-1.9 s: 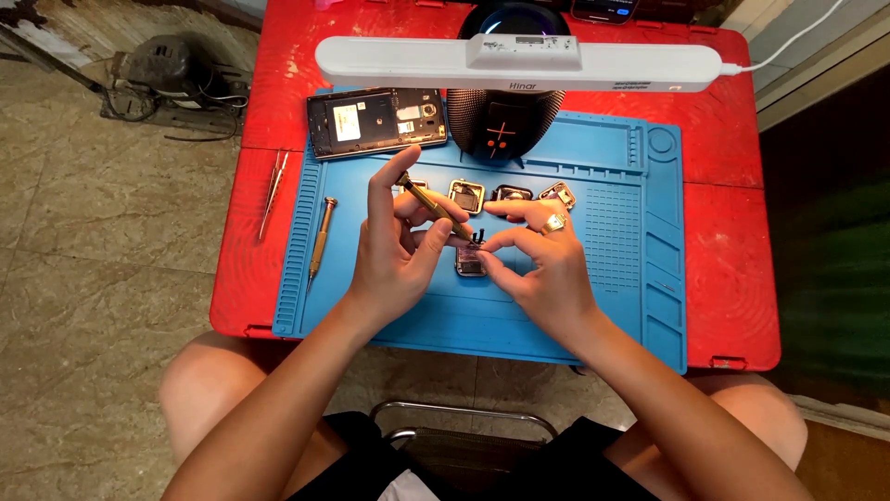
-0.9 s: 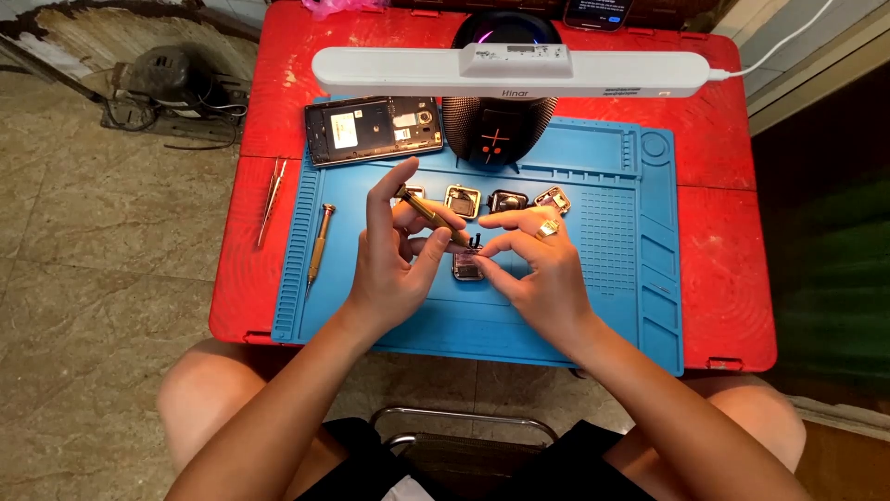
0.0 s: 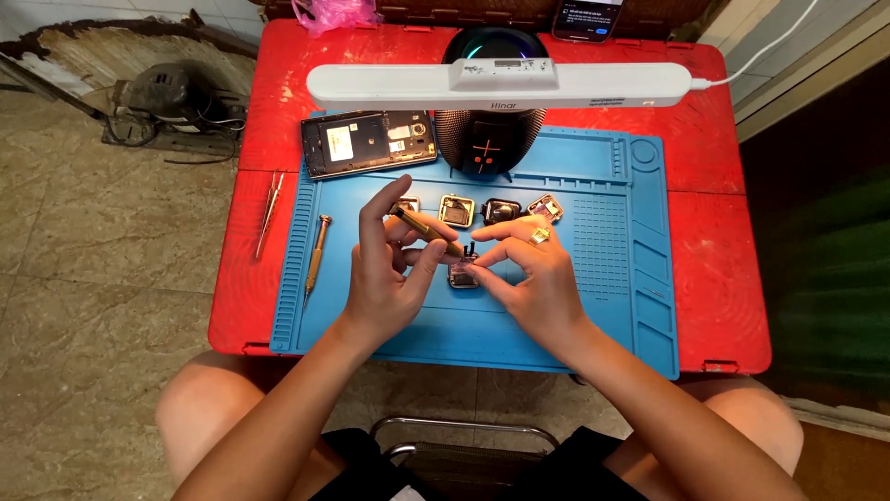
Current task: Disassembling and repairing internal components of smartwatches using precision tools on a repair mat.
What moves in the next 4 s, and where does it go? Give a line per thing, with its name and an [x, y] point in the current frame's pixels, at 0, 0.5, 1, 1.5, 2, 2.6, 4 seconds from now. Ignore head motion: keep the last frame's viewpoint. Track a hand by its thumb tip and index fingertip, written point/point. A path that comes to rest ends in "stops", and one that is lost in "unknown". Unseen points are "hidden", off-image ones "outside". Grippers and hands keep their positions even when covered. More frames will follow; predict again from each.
left hand: [441, 243]/[405, 179] [440, 247]/[410, 186] [438, 254]/[430, 210] [446, 248]/[443, 207] [446, 250]/[444, 208] [456, 254]/[467, 221] [462, 245]/[471, 218]
right hand: [470, 267]/[479, 269] [467, 271]/[476, 260] [467, 288]/[463, 271] [466, 284]/[466, 266] [465, 283]/[465, 265] [462, 286]/[467, 266] [460, 295]/[463, 275]

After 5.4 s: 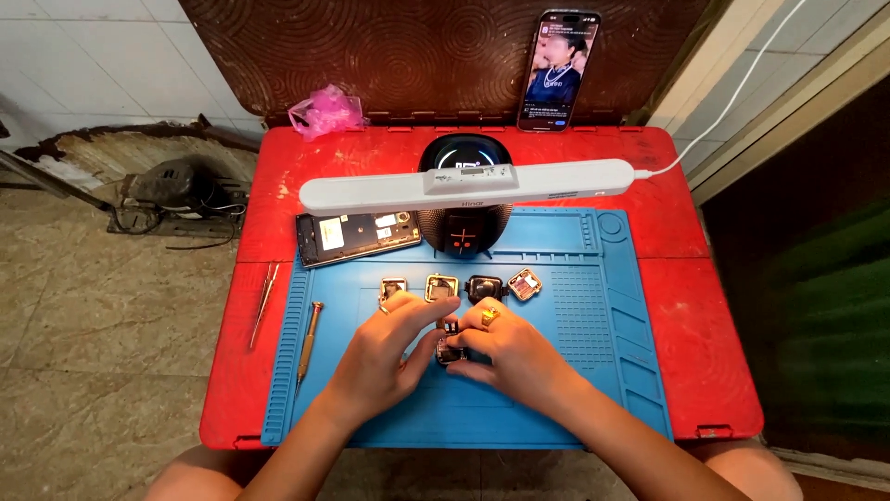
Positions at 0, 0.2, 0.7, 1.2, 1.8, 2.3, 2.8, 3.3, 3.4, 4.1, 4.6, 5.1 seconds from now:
gold precision screwdriver with dark cap: [441, 321] [438, 317] [441, 317] [441, 319] [443, 315] [441, 316] [438, 312] [439, 313] [440, 314] [440, 316] [380, 294] [343, 287]
left hand: [441, 335]/[452, 306] [441, 330]/[450, 301] [441, 329]/[455, 299] [443, 327]/[456, 297] [442, 327]/[458, 294] [443, 328]/[457, 296] [441, 325]/[454, 286] [437, 325]/[454, 288] [437, 327]/[457, 289] [440, 329]/[453, 292] [388, 309]/[376, 261] [347, 295]/[334, 250]

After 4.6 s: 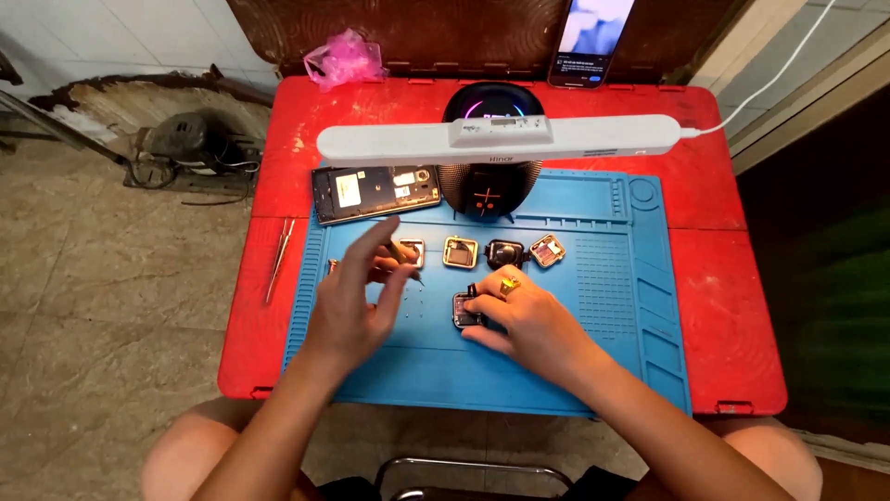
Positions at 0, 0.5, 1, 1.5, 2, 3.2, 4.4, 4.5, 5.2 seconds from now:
gold precision screwdriver with dark cap: [399, 256] [361, 247] [373, 249] [433, 263] [441, 270] [447, 274] [455, 280] [457, 280] hidden
left hand: [406, 271]/[397, 220] [365, 256]/[353, 208] [376, 256]/[358, 207] [436, 269]/[411, 220] [441, 273]/[417, 224] [451, 286]/[447, 248] [460, 288]/[458, 261] [461, 290]/[461, 263] [462, 292]/[468, 270]
right hand: [465, 330]/[475, 314] [468, 330]/[471, 308] [468, 321]/[481, 312] [474, 304]/[477, 292] [479, 304]/[484, 306] [478, 327]/[478, 312] [467, 328]/[462, 292] [467, 329]/[463, 294] [466, 330]/[467, 299]

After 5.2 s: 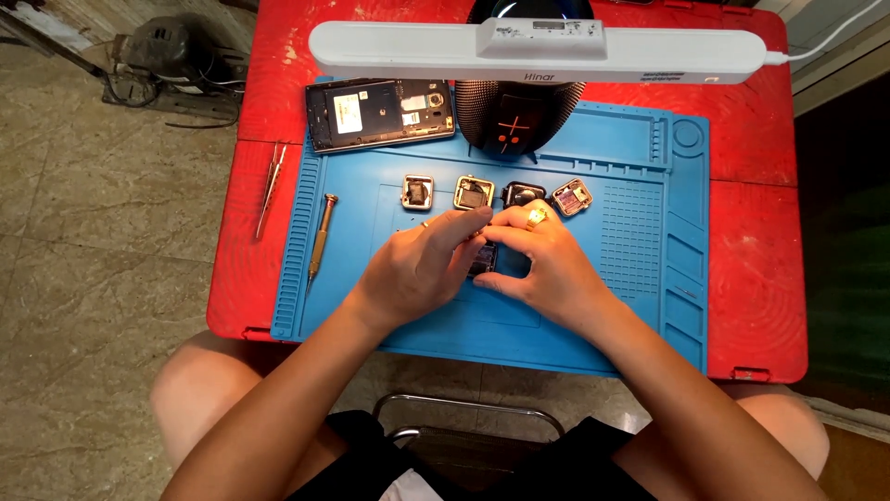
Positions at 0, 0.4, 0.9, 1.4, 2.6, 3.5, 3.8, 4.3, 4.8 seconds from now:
left hand: [476, 238]/[485, 213] [483, 244]/[511, 236] [489, 245]/[516, 240] [496, 239]/[528, 235] [491, 244]/[518, 227] [491, 245]/[516, 219] [493, 244]/[518, 217] [488, 239]/[512, 215] [487, 239]/[517, 215]

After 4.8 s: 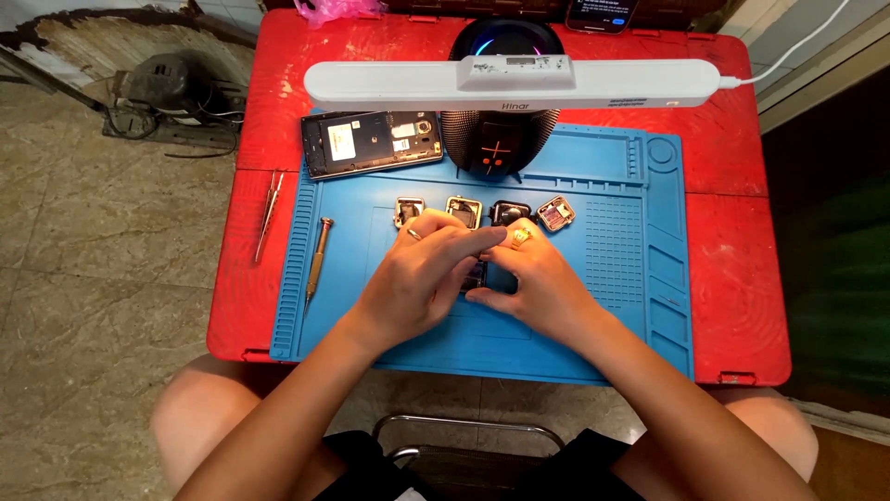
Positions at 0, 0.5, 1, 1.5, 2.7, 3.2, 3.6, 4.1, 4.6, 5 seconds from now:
gold precision screwdriver with dark cap: hidden hidden hidden hidden [400, 218] [400, 216] [396, 214] [377, 205] [370, 208] [376, 213]
left hand: [475, 256]/[501, 232] [479, 258]/[497, 231] [479, 260]/[504, 239] [472, 258]/[491, 237] [393, 210]/[374, 175] [392, 211]/[374, 175] [391, 205]/[370, 166] [373, 198]/[362, 161] [374, 208]/[370, 170] [377, 204]/[361, 167]
right hand: [468, 293]/[479, 268] [465, 294]/[470, 266] [470, 292]/[470, 261] [471, 294]/[472, 263] [555, 279]/[564, 258] [587, 279]/[593, 266] unknown

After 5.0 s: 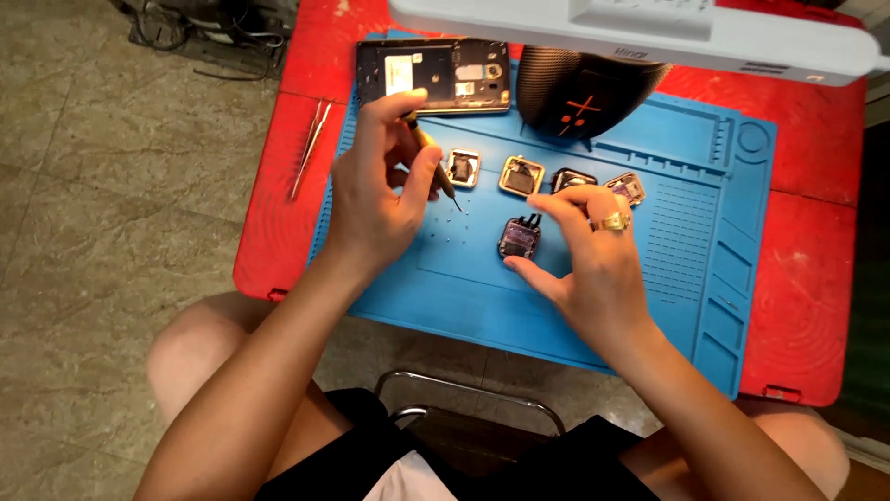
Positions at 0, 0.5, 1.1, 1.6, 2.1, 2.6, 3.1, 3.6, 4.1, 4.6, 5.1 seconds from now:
gold precision screwdriver with dark cap: [432, 160] [486, 195] [491, 195] [495, 197] [497, 198] [504, 210] hidden hidden hidden hidden hidden
left hand: [434, 149]/[424, 103] [487, 187]/[467, 138] [487, 187]/[470, 140] [486, 188]/[471, 143] [488, 190]/[473, 144] [501, 205]/[488, 161] [525, 219]/[527, 189] [529, 219]/[538, 195] [535, 220]/[550, 205] [555, 228]/[593, 215] [550, 230]/[593, 212]
right hand: [510, 258]/[535, 201] [523, 242]/[526, 245] [519, 246]/[531, 254] [520, 246]/[530, 253] [523, 246]/[533, 253] [516, 255]/[537, 237] [518, 262]/[530, 227] [516, 263]/[530, 228] stops

